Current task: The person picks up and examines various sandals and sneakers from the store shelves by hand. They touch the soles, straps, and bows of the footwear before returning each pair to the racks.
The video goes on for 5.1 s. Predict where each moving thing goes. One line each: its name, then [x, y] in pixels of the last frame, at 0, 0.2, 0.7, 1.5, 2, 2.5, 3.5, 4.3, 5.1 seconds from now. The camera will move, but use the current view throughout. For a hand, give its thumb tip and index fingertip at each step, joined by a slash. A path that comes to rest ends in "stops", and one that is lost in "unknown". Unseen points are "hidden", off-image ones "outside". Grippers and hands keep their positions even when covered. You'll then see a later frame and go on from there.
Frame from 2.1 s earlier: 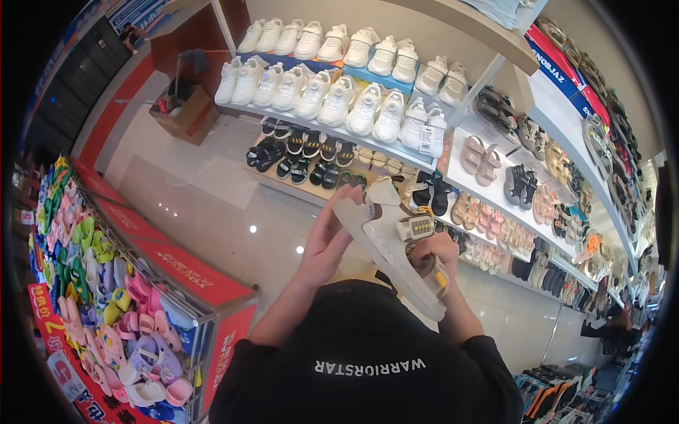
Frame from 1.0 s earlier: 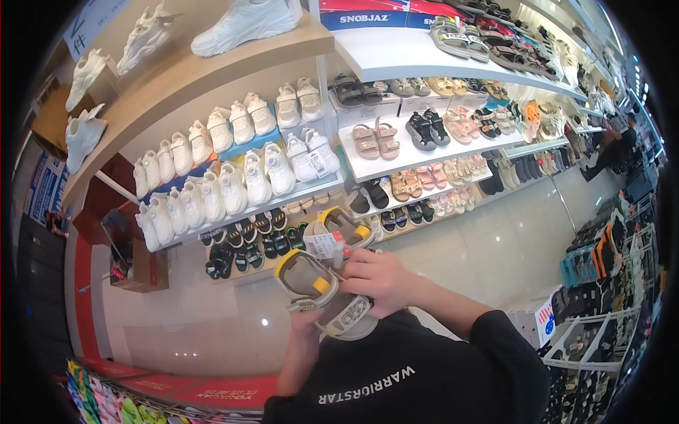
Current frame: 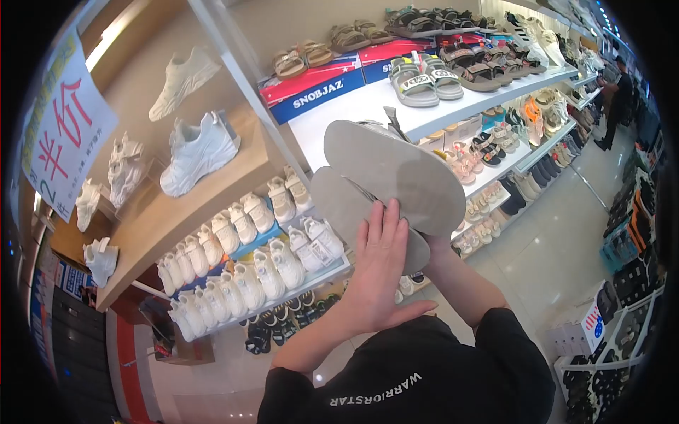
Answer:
grey sandals with yellow accents: [384, 191] [391, 146] [333, 109] [327, 117] [331, 115] [336, 113] hidden hidden hidden
left hand: [432, 304]/[403, 214] [434, 247]/[405, 161] [352, 151]/[313, 119] [358, 162]/[329, 144] [359, 167]/[329, 147] [348, 203]/[324, 173] [296, 382]/[295, 374] [232, 380]/[232, 375] [195, 393]/[197, 388]
right hand: [415, 199]/[395, 185] [423, 147]/[409, 133] [348, 116]/[343, 103] [345, 118]/[337, 106] [335, 118]/[338, 104] [338, 114]/[333, 99] [339, 364]/[338, 353] [222, 346]/[222, 338] [177, 323]/[181, 310]

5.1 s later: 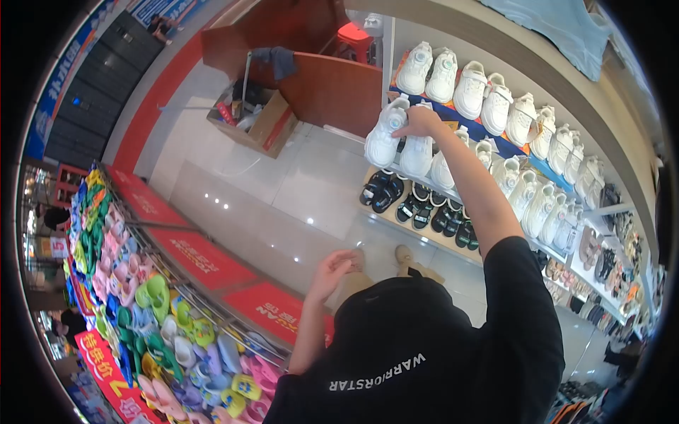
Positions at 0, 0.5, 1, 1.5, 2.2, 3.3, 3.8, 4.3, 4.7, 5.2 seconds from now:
white dial sneakers, first pair: [401, 136] [399, 217] [472, 273] [525, 329] [568, 336] [598, 293] [593, 269] [582, 246] [588, 250] [592, 253]
beige-pink strap sandals: [590, 249] [590, 249] [590, 249] [590, 249] [590, 249] [590, 260] [585, 288] [572, 315] [558, 317] [513, 316]
left hand: [349, 263]/[352, 253] [332, 197]/[359, 181] [459, 248]/[471, 261] [529, 340]/[529, 328] [579, 326]/[579, 320] [601, 253]/[600, 243] [591, 288]/[589, 279] [576, 317]/[574, 310] [560, 320]/[558, 313] [515, 323]/[511, 315]
right hand: [394, 137]/[406, 122] [423, 204]/[416, 182] [486, 303]/[495, 285] [534, 353]/[544, 342] [579, 346]/[582, 346] [615, 301]/[615, 297] [615, 272]/[614, 259] [596, 259]/[598, 243] [598, 263]/[605, 249] [524, 322]/[518, 309]

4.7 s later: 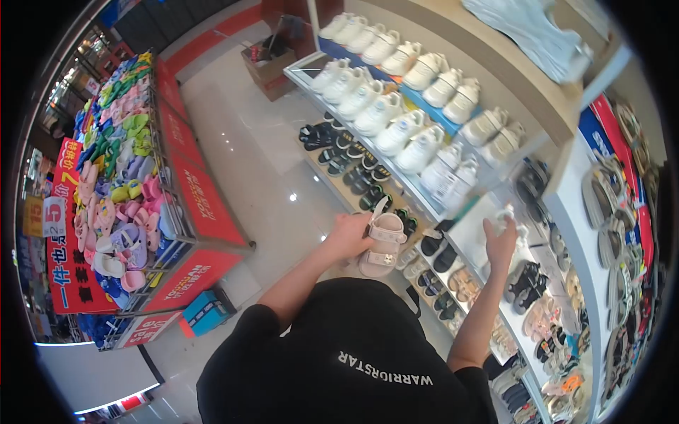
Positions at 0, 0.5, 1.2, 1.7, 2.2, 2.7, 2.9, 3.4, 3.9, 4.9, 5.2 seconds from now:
beige-pink strap sandals: [377, 242] [308, 189] [279, 89] [309, 59] [315, 61] [312, 63] [310, 60] [313, 63] stops
white dial sneakers, second pair: [338, 81] [338, 81] [338, 81] [338, 81] [338, 81] [338, 81] [338, 81] [338, 81] [336, 79] [311, 145] [324, 211]
left hand: [371, 237]/[371, 224] [301, 190]/[298, 176] [273, 85]/[274, 77] [306, 54]/[311, 50] [305, 54]/[312, 39] [294, 67]/[301, 47] [293, 66]/[300, 47] [293, 71]/[301, 53] [292, 65]/[295, 50] [310, 122]/[325, 143] [332, 188]/[338, 211]
right hand: [483, 222]/[503, 215] [314, 199]/[319, 190] [279, 94]/[284, 96] [290, 64]/[312, 65] [301, 72]/[316, 68] [302, 72]/[316, 66] [307, 64]/[319, 58] [324, 69]/[344, 59] [325, 71]/[344, 74] [294, 145]/[317, 156] [310, 206]/[328, 228]

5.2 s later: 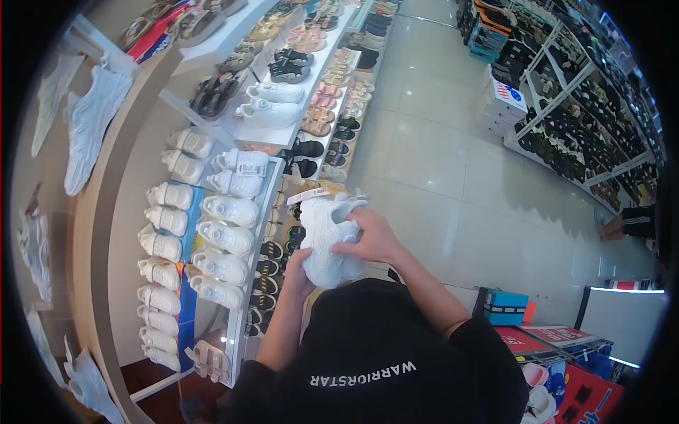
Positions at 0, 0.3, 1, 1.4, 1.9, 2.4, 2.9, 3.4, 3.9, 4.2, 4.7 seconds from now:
white dial sneakers, second pair: [331, 240] [372, 169] [377, 71] [348, 49] [331, 40] [316, 51] [291, 73] [292, 62] stops
black and grey closed-toe sandals: [290, 66] [290, 66] [290, 66] [298, 65] [302, 71] [320, 67] [352, 94] [345, 129] [352, 214] [332, 267] [263, 334]
left hand: [307, 249]/[324, 236] [350, 166]/[365, 165] [347, 47]/[342, 52] [295, 49]/[280, 51] [292, 57]/[282, 61] [321, 51]/[311, 54] [356, 77]/[347, 85] [350, 113]/[338, 123] [356, 202]/[343, 213] [333, 265]/[318, 273] [263, 344]/[250, 343]
right hand: [335, 251]/[343, 225] [373, 157]/[381, 144] [377, 51]/[381, 51] [347, 25]/[349, 27] [328, 14]/[326, 18] [308, 22]/[302, 29] [287, 61]/[277, 57] [286, 51]/[276, 47] [353, 175]/[343, 186] [332, 235]/[327, 241] [273, 319]/[257, 308]

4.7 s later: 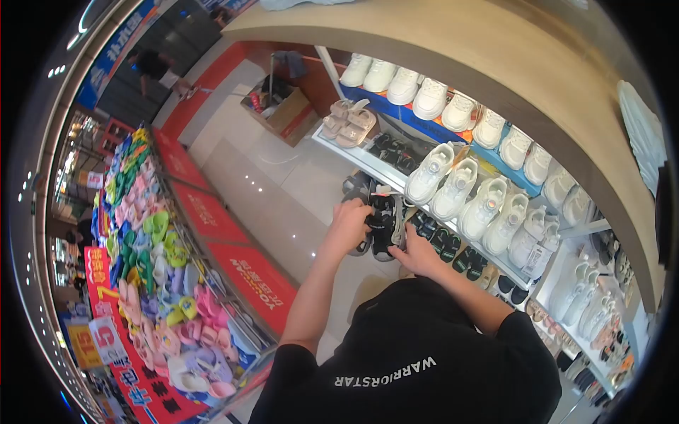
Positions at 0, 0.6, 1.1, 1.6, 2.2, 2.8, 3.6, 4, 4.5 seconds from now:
black and grey closed-toe sandals: [375, 219] [394, 146] stops
white dial sneakers, third pair: [442, 181] [442, 181] [442, 181] [444, 184] [420, 189] [446, 318] [514, 415] [544, 414] [573, 398]
left hand: [365, 230]/[371, 215] [388, 145]/[398, 137] [390, 156]/[399, 138] [367, 198]/[379, 182] [358, 192]/[374, 188] [436, 325]/[447, 315] [590, 342]/[601, 329] [603, 321]/[605, 306] [600, 315]/[603, 305]
right hand: [390, 252]/[405, 229] [386, 174]/[416, 163] [399, 169]/[416, 168] [424, 178]/[449, 166] [400, 198]/[432, 182] [429, 344]/[457, 339] outside [548, 423]/[549, 422] [576, 410]/[578, 406]

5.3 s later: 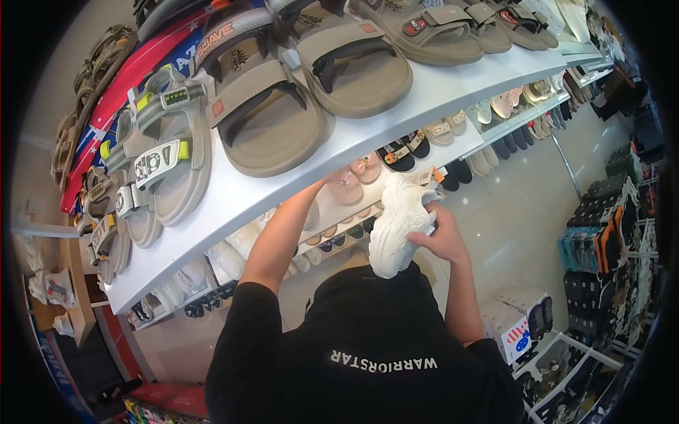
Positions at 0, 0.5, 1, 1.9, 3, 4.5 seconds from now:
white dial sneakers, third pair: [403, 223] [428, 186] [350, 184] [341, 166] stops
pink sandals with bows: [352, 178] [324, 214] [307, 286] [315, 307] [213, 380] [149, 299]
left hand: [347, 162]/[345, 147] [314, 194]/[307, 187] [308, 303]/[304, 299] [316, 325]/[311, 317] [213, 390]/[209, 388] [144, 301]/[143, 294]
right hand: [407, 236]/[417, 216] [443, 177]/[423, 160] [337, 194]/[325, 163] [335, 260]/[315, 244] [269, 335]/[281, 324] [153, 318]/[159, 313]

